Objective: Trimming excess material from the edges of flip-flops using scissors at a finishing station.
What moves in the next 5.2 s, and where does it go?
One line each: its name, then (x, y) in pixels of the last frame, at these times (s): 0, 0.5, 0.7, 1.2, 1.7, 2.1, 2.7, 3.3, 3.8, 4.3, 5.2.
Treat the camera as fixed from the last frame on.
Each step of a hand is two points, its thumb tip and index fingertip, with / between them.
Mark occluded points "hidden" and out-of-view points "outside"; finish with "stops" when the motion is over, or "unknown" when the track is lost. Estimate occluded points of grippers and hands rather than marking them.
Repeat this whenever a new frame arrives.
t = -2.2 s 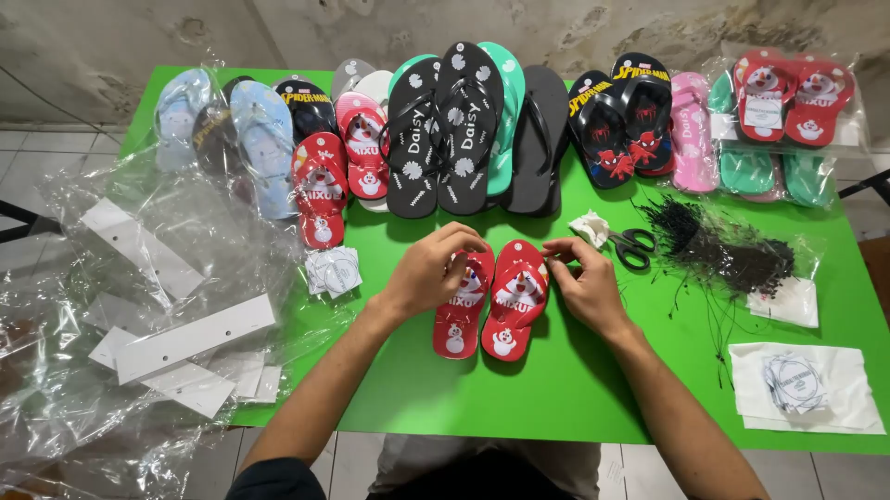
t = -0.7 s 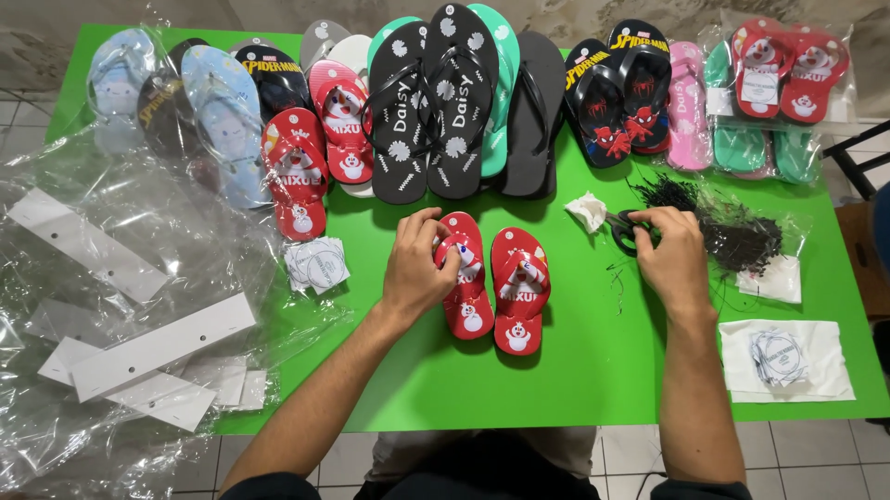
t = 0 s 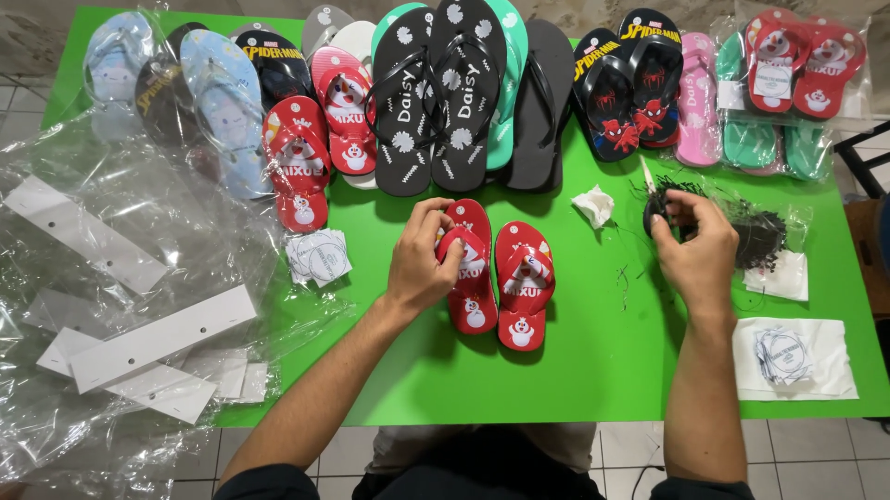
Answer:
red Mixue flip-flop: (469, 268) (472, 256) (468, 249) (459, 249) (456, 230) (444, 219) (438, 212) (427, 222) stops
black-handled scissors: (654, 199) (708, 183) (692, 187) (646, 212) (580, 212) (526, 253) (505, 275) (498, 280) stops
left hand: (455, 240)/(449, 235) (453, 233)/(455, 221) (449, 226)/(452, 212) (461, 234)/(429, 200) (446, 213)/(444, 208) (448, 223)/(417, 198) (463, 238)/(442, 206) (442, 240)/(428, 212) (436, 238)/(431, 210) (437, 239)/(437, 221) (431, 233)/(427, 207)
right hand: (660, 218)/(667, 193) (699, 198)/(706, 170) (689, 204)/(695, 174) (628, 219)/(646, 199) (560, 230)/(569, 199) (506, 274)/(516, 237) (482, 301)/(496, 269) (480, 300)/(493, 277) (475, 306)/(489, 279) stops

